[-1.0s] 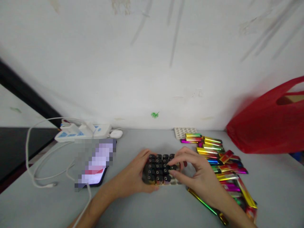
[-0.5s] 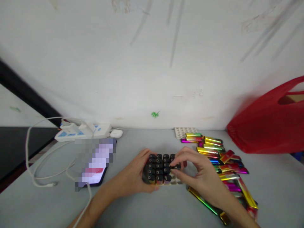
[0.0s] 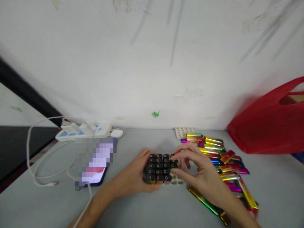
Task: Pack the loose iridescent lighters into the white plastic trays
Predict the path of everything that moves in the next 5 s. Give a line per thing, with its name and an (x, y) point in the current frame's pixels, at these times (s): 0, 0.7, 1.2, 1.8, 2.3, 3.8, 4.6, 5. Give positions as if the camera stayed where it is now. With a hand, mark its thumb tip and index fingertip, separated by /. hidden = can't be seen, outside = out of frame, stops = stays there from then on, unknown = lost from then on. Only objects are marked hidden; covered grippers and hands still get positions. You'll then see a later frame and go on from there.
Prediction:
red-gold iridescent lighter: (194, 138) (194, 139) (183, 151) (185, 149) (182, 147) (196, 154) (191, 156) (191, 156)
right hand: (175, 166)/(171, 161) (194, 153)/(186, 142) (189, 156)/(178, 150) (184, 152)/(182, 150) (185, 152)/(181, 143) (196, 140)/(195, 162) (187, 147)/(193, 167) (189, 146)/(190, 164)

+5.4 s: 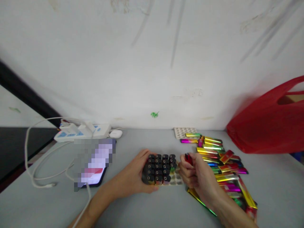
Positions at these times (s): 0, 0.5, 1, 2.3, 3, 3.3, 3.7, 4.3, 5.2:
red-gold iridescent lighter: (189, 160) (188, 158) (175, 173) stops
green-gold iridescent lighter: (192, 134) (192, 134) (192, 134) (192, 134) (192, 135) (181, 145) (179, 154) (188, 147) (194, 154)
right hand: (185, 153)/(191, 169) (183, 148)/(181, 156) (171, 178)/(170, 173) (187, 150)/(181, 146) (187, 148)/(189, 135) (190, 151)/(180, 143) (184, 155)/(179, 155) (190, 143)/(187, 141) (192, 141)/(192, 161)

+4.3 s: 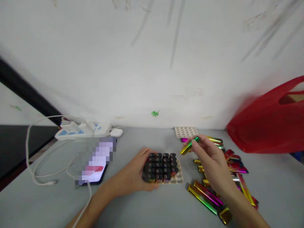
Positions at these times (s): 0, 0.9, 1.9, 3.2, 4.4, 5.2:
green-gold iridescent lighter: (190, 146) (195, 153) (192, 155) (192, 158) (193, 156) (187, 176)
left hand: (158, 188)/(162, 160) (159, 188)/(163, 160) (158, 188)/(163, 159) (158, 188)/(162, 159) (158, 189)/(163, 160) (159, 189)/(161, 153)
right hand: (192, 142)/(188, 140) (194, 140)/(193, 160) (189, 144)/(193, 166) (187, 149)/(195, 168) (189, 144)/(193, 165) (184, 178)/(184, 172)

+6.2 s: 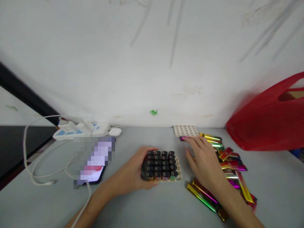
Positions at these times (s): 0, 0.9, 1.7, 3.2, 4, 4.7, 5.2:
magenta-gold iridescent lighter: (187, 138) (182, 153) (187, 144) (188, 159) (189, 154) (191, 156) (188, 154)
right hand: (187, 148)/(183, 141) (180, 155)/(177, 152) (183, 144)/(184, 155) (182, 151)/(189, 168) (189, 141)/(188, 162) (185, 149)/(192, 165) (187, 141)/(182, 154)

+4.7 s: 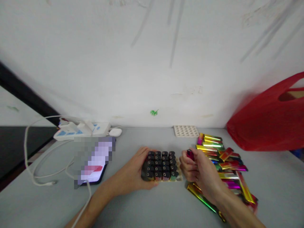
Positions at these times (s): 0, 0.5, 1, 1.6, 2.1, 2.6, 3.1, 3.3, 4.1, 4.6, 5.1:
magenta-gold iridescent lighter: (190, 156) (188, 154) (182, 156) (181, 158) (181, 160) (178, 161) (178, 162) stops
green-gold iridescent lighter: (202, 198) (202, 198) (202, 198) (202, 198) (202, 198) (202, 198) (202, 198) (202, 198) (202, 198) (202, 199) (193, 196)
right hand: (185, 149)/(192, 165) (187, 142)/(182, 154) (183, 145)/(181, 149) (183, 147)/(180, 150) (178, 153)/(177, 159) (180, 155)/(176, 166) (178, 163)/(176, 168) (178, 165)/(175, 167) (181, 172)/(175, 162) (196, 193)/(192, 179) (186, 196)/(188, 189)

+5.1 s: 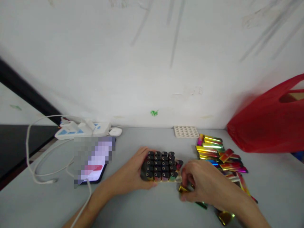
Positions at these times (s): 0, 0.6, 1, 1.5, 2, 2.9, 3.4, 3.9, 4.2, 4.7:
green-gold iridescent lighter: (193, 197) (207, 167) (198, 143) (195, 151) (192, 153) (192, 156) stops
right hand: (185, 197)/(188, 190) (202, 150)/(196, 152) (201, 141)/(195, 138) (194, 138)/(200, 161) (196, 137)/(190, 157) (189, 144)/(198, 164) (188, 144)/(196, 163) (187, 143)/(194, 163) (187, 144)/(193, 163) (187, 149)/(195, 164)

